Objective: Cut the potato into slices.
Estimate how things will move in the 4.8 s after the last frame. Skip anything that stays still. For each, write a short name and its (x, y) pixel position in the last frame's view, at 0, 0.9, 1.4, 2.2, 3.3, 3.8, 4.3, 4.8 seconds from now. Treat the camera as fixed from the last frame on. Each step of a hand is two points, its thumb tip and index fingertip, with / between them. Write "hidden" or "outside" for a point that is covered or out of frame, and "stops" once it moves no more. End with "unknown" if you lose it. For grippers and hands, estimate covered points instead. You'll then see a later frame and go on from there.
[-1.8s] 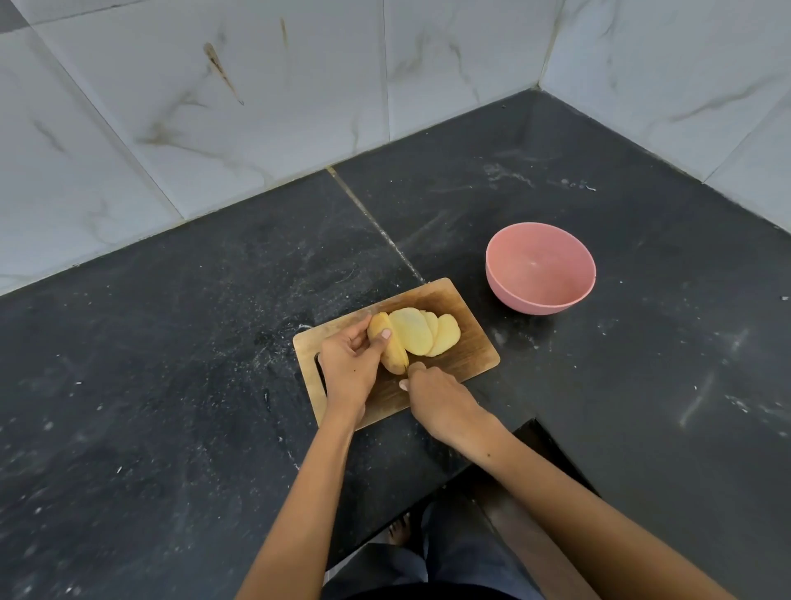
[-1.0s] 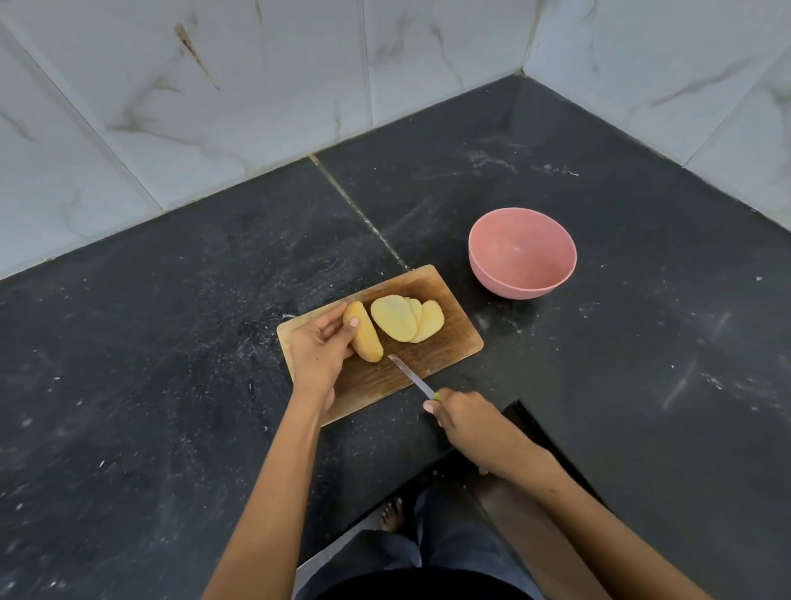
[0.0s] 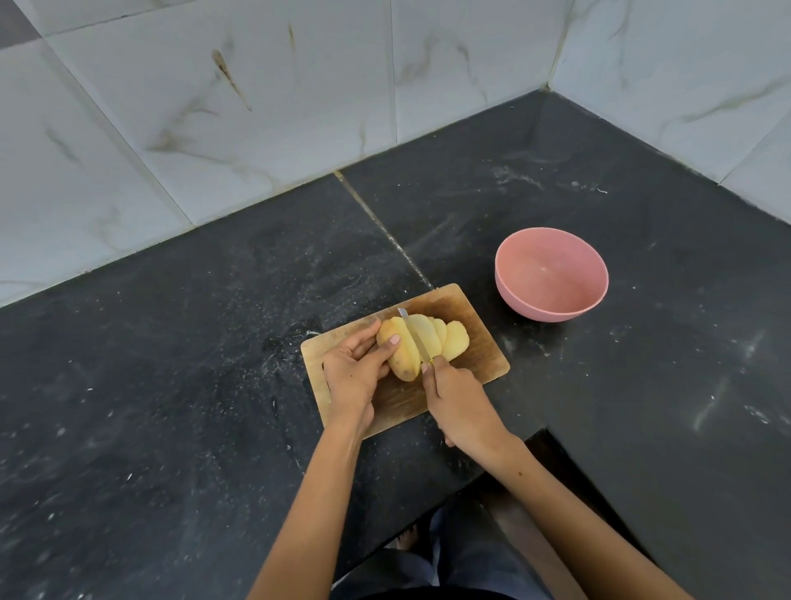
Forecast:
potato: (400, 350) (399, 351) (395, 352) (392, 354) (377, 360) (385, 353) stops
small yellow-handled knife: (425, 358) (423, 368) (416, 369) (414, 373) (432, 367) (409, 357) stops
left hand: (397, 339)/(378, 321) (397, 338)/(379, 321) (391, 341)/(373, 323) (387, 343)/(372, 325) (409, 388)/(370, 325) (418, 376)/(378, 323) (421, 371)/(376, 323) (417, 370)/(375, 324)
right hand: (421, 362)/(422, 375) (416, 369)/(423, 370) (421, 385)/(422, 372) (423, 394)/(419, 386) (431, 375)/(432, 374) (403, 359)/(406, 357) (399, 366)/(406, 356) (404, 370)/(404, 358)

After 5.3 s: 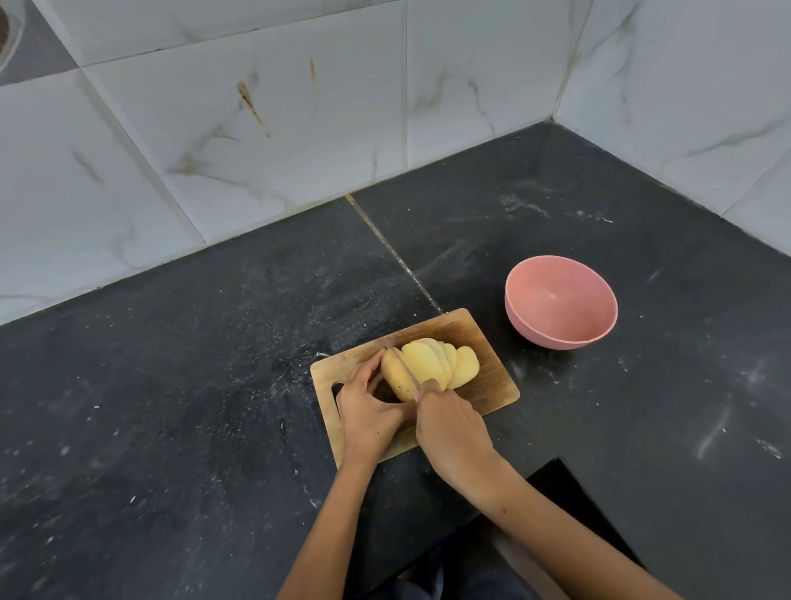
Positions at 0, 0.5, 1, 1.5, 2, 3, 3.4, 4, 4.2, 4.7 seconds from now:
small yellow-handled knife: (418, 385) (412, 383) (421, 396) (420, 389) (422, 407) (441, 404) (428, 388) (415, 390) (432, 406) (419, 386)
left hand: (426, 400)/(387, 351) (390, 403)/(379, 357) (399, 374)/(380, 357) (403, 368)/(383, 353) (400, 371)/(382, 356) (392, 375)/(378, 358) (392, 374)/(376, 350) (391, 374)/(376, 350) (393, 375)/(378, 348) (398, 375)/(383, 352)
right hand: (418, 403)/(416, 389) (412, 400)/(410, 385) (420, 410)/(418, 402) (421, 400)/(417, 393) (418, 418)/(420, 419) (433, 406)/(440, 424) (420, 384)/(426, 408) (420, 396)/(416, 388) (434, 413)/(433, 413) (413, 385)/(415, 398)

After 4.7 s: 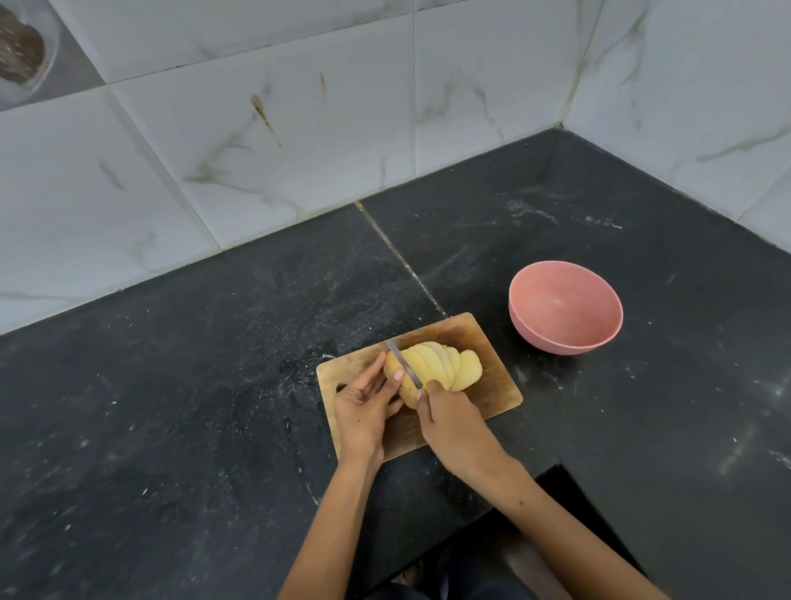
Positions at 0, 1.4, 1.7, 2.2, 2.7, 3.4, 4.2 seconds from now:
small yellow-handled knife: (420, 387) (421, 390) (420, 392) (423, 393) (425, 388) (435, 384) (441, 402)
left hand: (400, 376)/(386, 354) (433, 406)/(389, 350) (435, 406)/(390, 353) (428, 409)/(386, 357) (433, 409)/(391, 357) (432, 413)/(395, 361) (418, 407)/(395, 367)
right hand: (414, 386)/(417, 400) (413, 392)/(418, 392) (414, 391)/(420, 392) (422, 396)/(424, 396) (424, 395)/(426, 394) (430, 383)/(439, 408) (435, 405)/(446, 433)

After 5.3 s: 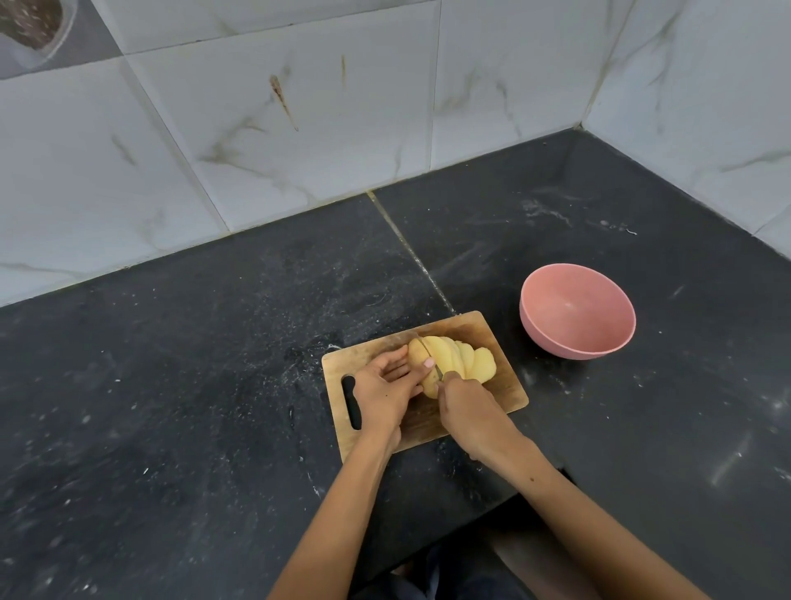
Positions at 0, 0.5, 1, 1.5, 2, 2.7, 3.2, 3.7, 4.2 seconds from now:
potato: (424, 367) (399, 372) (405, 372) (407, 374) (407, 372) (406, 372) (407, 376) (399, 378) (400, 376)
small yellow-handled knife: (441, 377) (413, 385) (425, 389) (426, 394) (422, 391) (420, 395) (431, 429) (453, 447) (452, 440)
left hand: (431, 363)/(409, 349) (402, 370)/(387, 353) (408, 363)/(392, 351) (407, 364)/(392, 351) (406, 361)/(392, 351) (405, 363)/(392, 350) (404, 365)/(392, 352) (395, 370)/(385, 355) (429, 413)/(402, 346)
right hand: (433, 392)/(436, 388) (406, 387)/(408, 407) (416, 392)/(420, 413) (416, 406)/(420, 407) (427, 410)/(427, 395) (417, 408)/(418, 406) (425, 430)/(432, 430) (449, 449)/(459, 454) (445, 441)/(451, 463)

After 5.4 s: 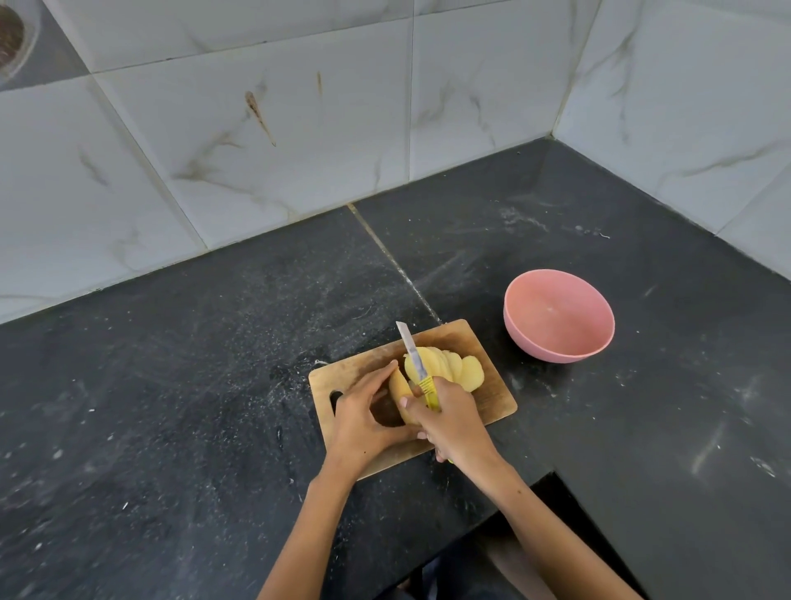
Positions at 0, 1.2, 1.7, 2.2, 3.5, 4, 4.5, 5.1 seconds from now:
potato: (400, 395) (410, 395) (420, 397) (422, 397) (422, 399) (421, 398) (390, 389) (388, 398)
small yellow-handled knife: (425, 380) (436, 410) (450, 407) (447, 402) (450, 423) (450, 433) (405, 415) (404, 430)
left hand: (430, 429)/(401, 362) (441, 420)/(398, 368) (442, 427)/(408, 368) (446, 430)/(411, 369) (423, 430)/(405, 387) (422, 431)/(405, 390) (405, 394)/(375, 370) (393, 398)/(372, 373)
right hand: (400, 393)/(411, 391) (428, 415)/(435, 420) (441, 411)/(447, 436) (446, 400)/(453, 431) (438, 424)/(449, 450) (438, 433)/(450, 456) (409, 429)/(406, 423) (400, 432)/(405, 434)

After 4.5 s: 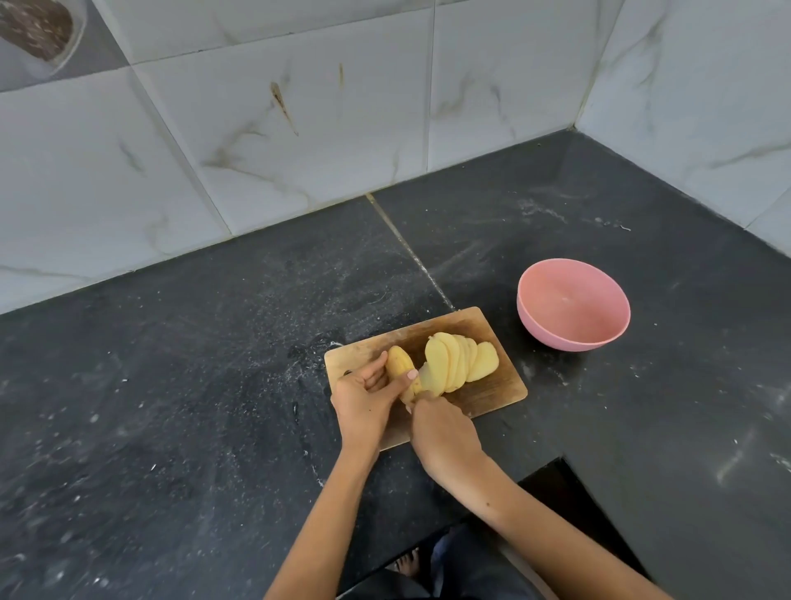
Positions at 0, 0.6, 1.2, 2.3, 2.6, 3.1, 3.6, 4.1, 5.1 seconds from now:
potato: (402, 370) (399, 379) (394, 382) (391, 382) (392, 384) (396, 376) stops
small yellow-handled knife: (415, 396) (414, 410) (450, 423) (408, 393) (436, 407) (422, 365) (424, 365) (418, 386) (424, 386)
left hand: (415, 374)/(387, 352) (404, 378)/(385, 354) (400, 381)/(382, 352) (397, 381)/(380, 356) (397, 381)/(380, 348) (413, 412)/(392, 344) (426, 395)/(384, 348) stops
right hand: (419, 408)/(416, 404) (410, 411)/(415, 415) (442, 422)/(451, 451) (414, 402)/(414, 391) (423, 410)/(432, 421) (404, 386)/(413, 378) (410, 370)/(417, 362) (410, 384)/(416, 375) (417, 387)/(423, 382)

